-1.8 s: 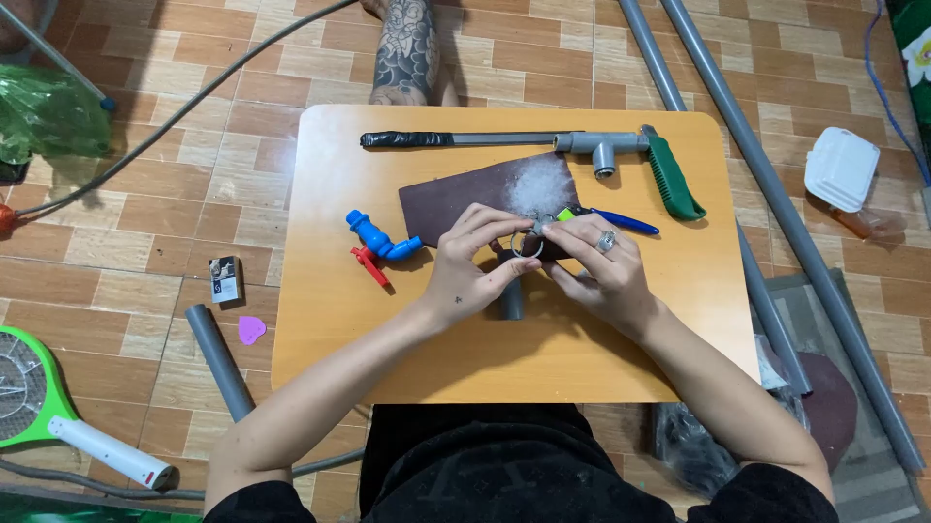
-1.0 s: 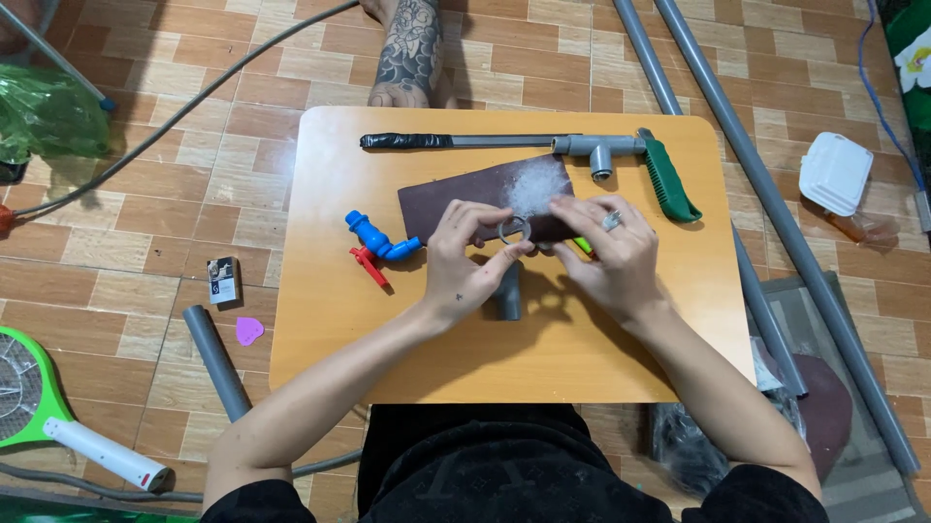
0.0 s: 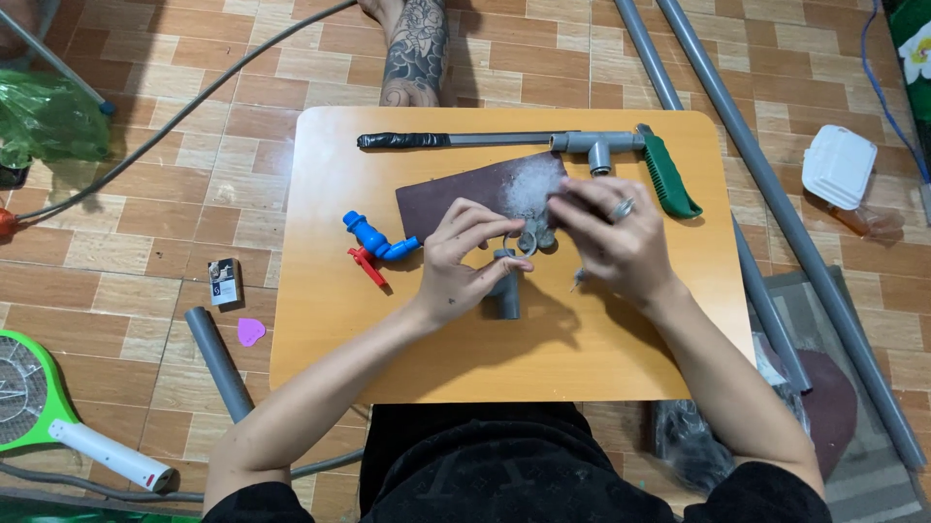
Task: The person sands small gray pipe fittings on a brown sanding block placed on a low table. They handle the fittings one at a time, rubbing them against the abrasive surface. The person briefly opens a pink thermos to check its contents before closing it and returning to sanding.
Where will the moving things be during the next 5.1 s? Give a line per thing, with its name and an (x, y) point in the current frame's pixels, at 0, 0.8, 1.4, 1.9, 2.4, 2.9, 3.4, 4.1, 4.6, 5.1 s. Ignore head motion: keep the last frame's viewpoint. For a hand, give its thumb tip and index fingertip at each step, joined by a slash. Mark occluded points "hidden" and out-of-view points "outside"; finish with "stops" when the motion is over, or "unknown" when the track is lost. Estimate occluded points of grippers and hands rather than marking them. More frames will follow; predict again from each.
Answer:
small gray pipe ring: (519, 243) (495, 215) (483, 217) (477, 214) (477, 216) (476, 218) (475, 221) hidden hidden hidden
gray flower-shaped plastic piece: (538, 234) (538, 234) (538, 234) (538, 234) (538, 234) (538, 234) (538, 234) (533, 223) (521, 245) (519, 236)
small folded brown sandpaper: (560, 208) (584, 207) (574, 216) (571, 234) (572, 243) (546, 241) (547, 235) (558, 247) (545, 273) (560, 247)
left hand: (529, 256)/(524, 220) (512, 223)/(497, 189) (500, 225)/(479, 199) (491, 222)/(471, 195) (501, 212)/(499, 202) (497, 219)/(502, 225) (498, 219)/(501, 231) (526, 252)/(526, 200) stops
right hand: (561, 213)/(549, 204) (592, 213)/(588, 199) (560, 215)/(569, 181) (564, 217)/(553, 218) (558, 226)/(550, 228) (547, 248)/(536, 223) (544, 242)/(541, 220) (542, 245)/(543, 230) (533, 263)/(537, 248) (549, 246)/(555, 242)

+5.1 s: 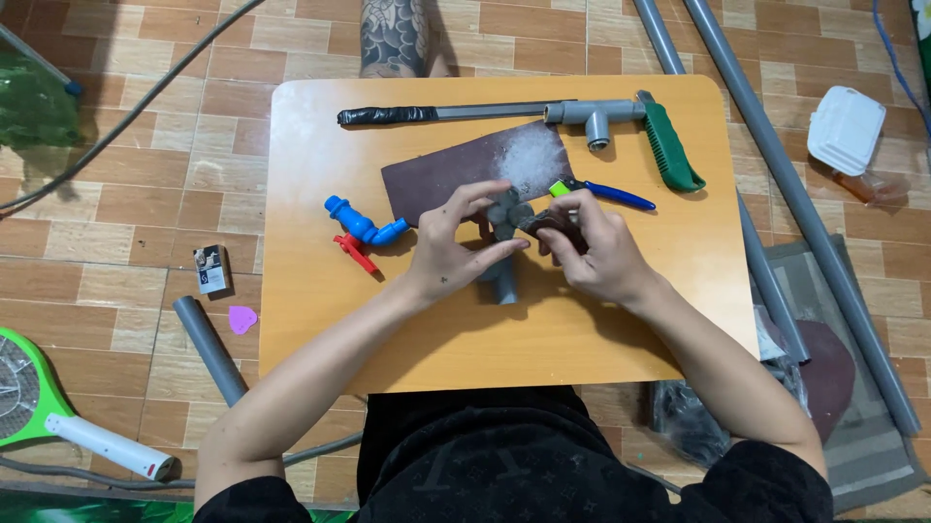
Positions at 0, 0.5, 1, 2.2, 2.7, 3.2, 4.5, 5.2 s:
gray flower-shaped plastic piece: (508, 215) (505, 217) (509, 218) (505, 208) (506, 215) (508, 216) (501, 221) (495, 232)
small folded brown sandpaper: (551, 225) (545, 227) (557, 227) (563, 223) (546, 230) (547, 217) (536, 219) (529, 234)
left hand: (522, 237)/(509, 181) (524, 242)/(517, 184) (528, 246)/(519, 183) (523, 245)/(504, 171) (531, 251)/(508, 178) (527, 253)/(504, 182) (509, 236)/(507, 204) (509, 245)/(507, 221)
right hand: (540, 225)/(546, 220) (531, 221)/(534, 197) (543, 225)/(533, 222) (554, 218)/(540, 198) (543, 217)/(531, 209) (550, 200)/(541, 196) (522, 234)/(537, 161) (513, 258)/(515, 191)

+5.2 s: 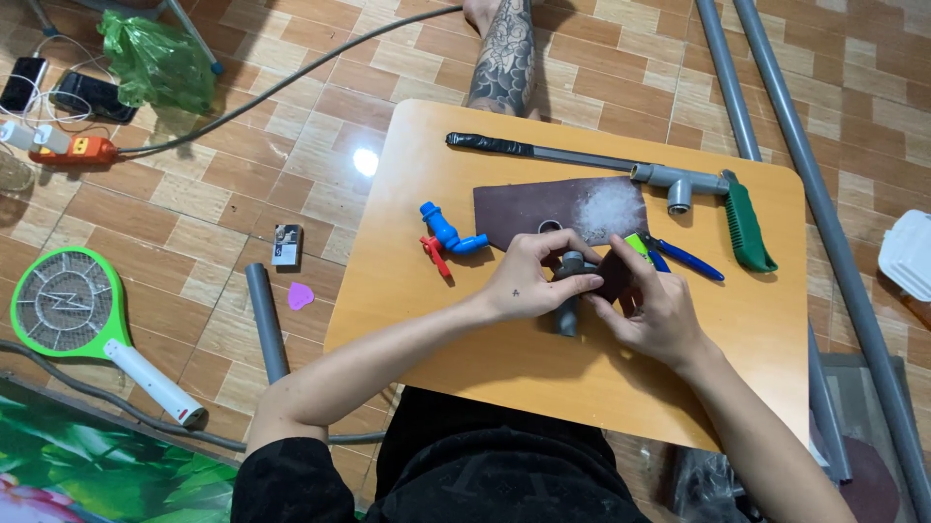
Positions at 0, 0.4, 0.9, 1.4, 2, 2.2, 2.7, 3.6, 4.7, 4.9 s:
gray flower-shaped plastic piece: (575, 267) (573, 268) (578, 249) (583, 261) (571, 262) (571, 263) (567, 262) (573, 266) (584, 246) (585, 246)
small folded brown sandpaper: (615, 275) (613, 275) (633, 269) (620, 278) (607, 277) (607, 277) (607, 277) (604, 281) (631, 270) (632, 272)
left hand: (594, 280)/(596, 258) (596, 279)/(594, 256) (596, 270)/(595, 220) (602, 280)/(610, 232) (589, 273)/(597, 253) (590, 274)/(596, 258) (591, 278)/(592, 257) (593, 280)/(605, 257) (588, 263)/(599, 213) (591, 271)/(595, 208)
right hand: (591, 294)/(613, 232) (594, 291)/(612, 235) (604, 277)/(637, 225) (595, 291)/(604, 231) (590, 290)/(597, 236) (588, 291)/(595, 240) (593, 289)/(599, 241) (597, 288)/(592, 249) (617, 273)/(636, 229) (613, 276)/(633, 230)

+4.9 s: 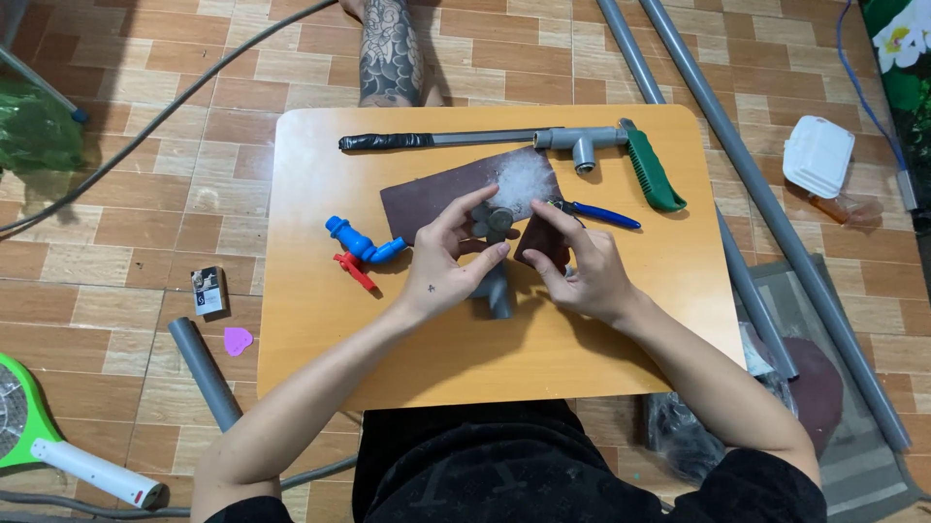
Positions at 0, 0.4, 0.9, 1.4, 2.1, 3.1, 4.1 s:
small folded brown sandpaper: (541, 240) (538, 246) (534, 239) (521, 243) (513, 241) (515, 234) (527, 237)
left hand: (504, 246)/(494, 183) (505, 249)/(503, 187) (501, 246)/(506, 192) (495, 234)/(503, 206) (493, 237)/(500, 200) (486, 234)/(501, 199) (505, 239)/(516, 212)
right hand: (526, 247)/(532, 197) (522, 258)/(519, 207) (521, 254)/(529, 193) (510, 275)/(517, 188) (503, 274)/(522, 186) (525, 247)/(521, 243) (530, 237)/(528, 233)

